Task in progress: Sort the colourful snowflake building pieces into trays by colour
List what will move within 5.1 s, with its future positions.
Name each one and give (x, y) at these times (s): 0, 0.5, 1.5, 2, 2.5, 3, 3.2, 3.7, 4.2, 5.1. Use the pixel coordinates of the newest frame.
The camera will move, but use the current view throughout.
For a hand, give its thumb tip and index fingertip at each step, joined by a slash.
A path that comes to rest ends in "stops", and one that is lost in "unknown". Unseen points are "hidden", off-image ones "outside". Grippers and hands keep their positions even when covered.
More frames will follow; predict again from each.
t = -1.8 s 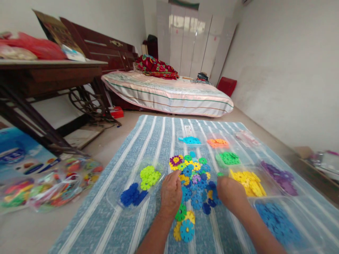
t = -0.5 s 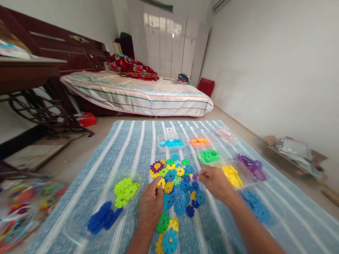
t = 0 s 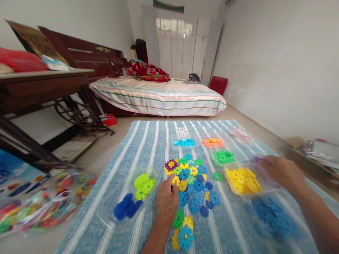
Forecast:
large purple snowflake piece: (172, 164) (169, 168) (181, 179) (181, 180) (182, 184) (183, 183) (182, 183) (185, 184) (193, 185) hidden
small yellow snowflake piece: (172, 164) hidden hidden (179, 184) (186, 184) (194, 183) (220, 171) hidden hidden hidden
left hand: (174, 183)/(175, 175) (173, 185)/(175, 177) (180, 185)/(180, 173) (184, 186)/(182, 171) (185, 188)/(184, 176) (187, 188)/(182, 174) (186, 188)/(180, 173) (189, 190)/(182, 173) (190, 192)/(183, 174) (170, 185)/(173, 177)
right hand: (261, 162)/(261, 163) (173, 172)/(171, 168) (186, 184)/(181, 183) (184, 187)/(181, 184) (184, 195)/(183, 178) (197, 184)/(196, 179) (222, 170)/(221, 167) (194, 184)/(191, 183) (196, 183)/(195, 183) (208, 188)/(203, 187)

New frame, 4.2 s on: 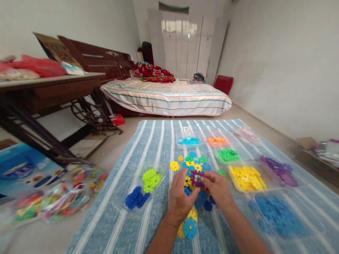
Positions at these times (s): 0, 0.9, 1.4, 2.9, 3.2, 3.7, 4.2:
lime green snowflake piece: hidden hidden hidden (184, 172) (177, 172) (159, 171) hidden
left hand: (194, 187)/(188, 169) (175, 179)/(177, 172) (176, 179)/(178, 173) (177, 181)/(180, 173) (177, 182)/(180, 174) unknown
right hand: (199, 177)/(199, 178) (211, 183)/(207, 182) (191, 183)/(188, 184) (185, 175)/(185, 175) (189, 170)/(188, 174) (164, 169)/(162, 174) (169, 160)/(167, 163)

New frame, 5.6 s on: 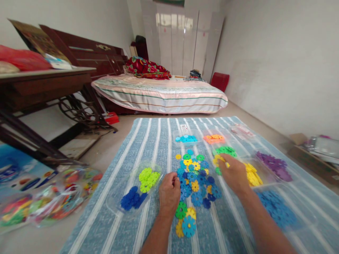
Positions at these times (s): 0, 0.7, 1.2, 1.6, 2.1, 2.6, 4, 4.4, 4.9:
small yellow snowflake piece: (197, 166) (197, 166) (196, 167) (249, 171) hidden hidden hidden hidden hidden
right hand: (221, 160)/(218, 157) (205, 173)/(204, 173) (198, 170)/(197, 173) (242, 164)/(240, 165) (190, 169)/(193, 169) (190, 165)/(191, 169) (185, 162)/(186, 169) (179, 159)/(180, 157) (179, 175)/(180, 174)

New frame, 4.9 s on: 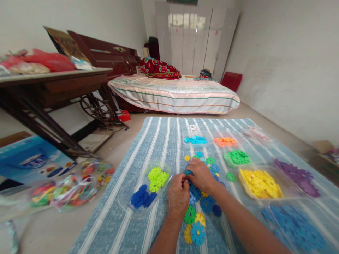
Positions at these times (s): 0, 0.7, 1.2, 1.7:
right hand: (188, 176)/(188, 175) (203, 153)/(204, 155) (205, 161)/(205, 161) (205, 154)/(206, 157)

